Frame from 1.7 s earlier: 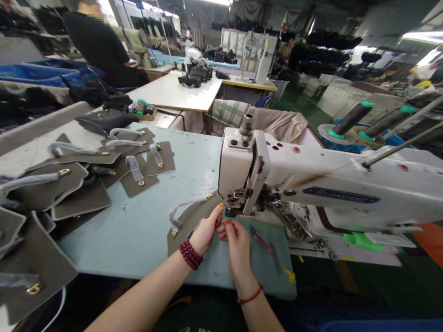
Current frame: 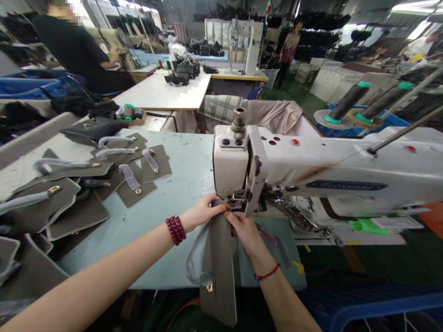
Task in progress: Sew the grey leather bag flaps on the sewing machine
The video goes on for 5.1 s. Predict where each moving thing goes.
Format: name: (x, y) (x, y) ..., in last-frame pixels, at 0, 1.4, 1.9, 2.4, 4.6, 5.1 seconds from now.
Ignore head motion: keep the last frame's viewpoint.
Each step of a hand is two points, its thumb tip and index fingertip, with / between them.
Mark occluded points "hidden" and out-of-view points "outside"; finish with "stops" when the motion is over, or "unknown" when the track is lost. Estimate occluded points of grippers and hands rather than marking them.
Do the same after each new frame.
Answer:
grey leather bag flap with wrapped handle: (218, 263) (220, 251) (218, 235) (215, 224) (205, 207) (204, 205)
left hand: (227, 207)/(228, 202) (228, 218)/(226, 209) (227, 204)/(229, 196) unknown
right hand: (227, 213)/(226, 224) (232, 231)/(231, 245) (231, 218)/(229, 231) (230, 212)/(225, 223) (228, 206)/(221, 211) (229, 218)/(221, 224)

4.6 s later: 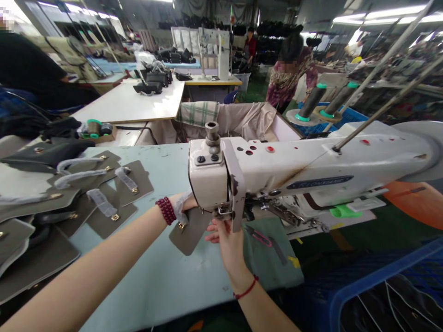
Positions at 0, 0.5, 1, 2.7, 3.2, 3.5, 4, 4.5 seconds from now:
grey leather bag flap with wrapped handle: (194, 221) (191, 222) (205, 233) (204, 227) (210, 233) stops
right hand: (218, 216)/(211, 223) (220, 229)/(213, 236) (226, 233)/(222, 244) (217, 224)/(217, 236) (227, 219)/(231, 232) (227, 220)/(231, 233) (228, 217)/(225, 221) (224, 222)/(221, 234)

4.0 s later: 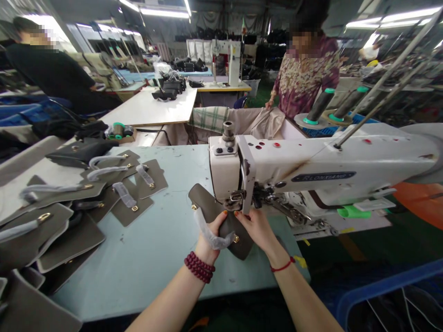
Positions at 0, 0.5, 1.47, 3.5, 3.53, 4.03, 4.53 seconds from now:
grey leather bag flap with wrapped handle: (220, 221) (220, 222) (213, 221) (200, 211) (201, 213) (200, 212) (193, 218)
left hand: (229, 210)/(221, 201) (227, 203)/(227, 193) (226, 235)/(229, 241) (225, 217)/(229, 227) (225, 216)/(230, 227) (198, 230)/(196, 215) (214, 230)/(221, 208)
right hand: (236, 211)/(233, 215) (232, 216)/(230, 227) (233, 232)/(231, 245) (229, 230)/(226, 244) (229, 229)/(227, 242) (223, 213)/(219, 225) (224, 215)/(220, 227)

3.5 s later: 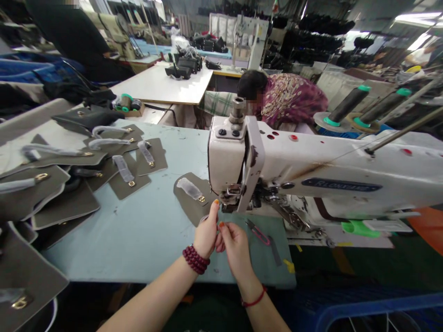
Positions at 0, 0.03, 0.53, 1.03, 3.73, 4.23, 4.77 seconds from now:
grey leather bag flap with wrapped handle: (195, 198) (194, 200) (194, 199) (186, 204) hidden (183, 202) (181, 204)
left hand: (219, 208)/(221, 219) (219, 208)/(223, 219) (189, 217)/(190, 201) (205, 220)/(217, 198) unknown
right hand: (220, 222)/(216, 236) (222, 222)/(217, 234) (218, 204)/(211, 216) (218, 206)/(213, 217) (219, 216)/(213, 223) (211, 234)/(205, 242) (212, 236)/(205, 244)

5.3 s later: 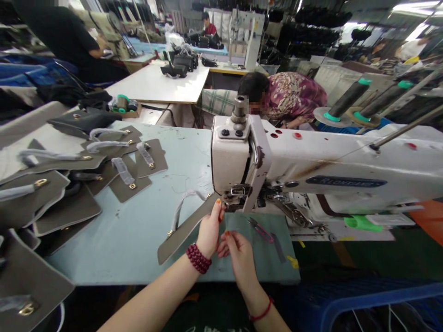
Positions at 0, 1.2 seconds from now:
grey leather bag flap with wrapped handle: (187, 226) (192, 241)
left hand: (220, 203)/(222, 220) (222, 190)/(219, 186)
right hand: (226, 231)/(221, 241) (216, 203)/(213, 220)

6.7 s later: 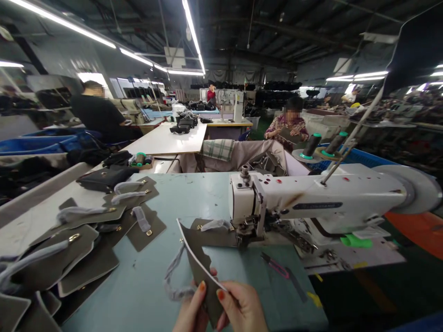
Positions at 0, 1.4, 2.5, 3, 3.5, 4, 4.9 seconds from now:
grey leather bag flap with wrapped handle: (199, 272) (222, 223) (219, 231) (219, 230) (211, 224) (206, 246) (216, 262)
left hand: (204, 281)/(217, 274) (232, 236)/(230, 237) (235, 235)/(233, 239) (232, 232)/(230, 237) (231, 234)/(230, 245) (239, 242)/(241, 253) (221, 228)/(219, 225)
right hand: (219, 288)/(209, 303) (238, 242)/(236, 255) (238, 238)/(230, 250) (235, 237)/(227, 245) (236, 237)/(232, 251) (241, 237)/(242, 253) (288, 266)/(280, 263)

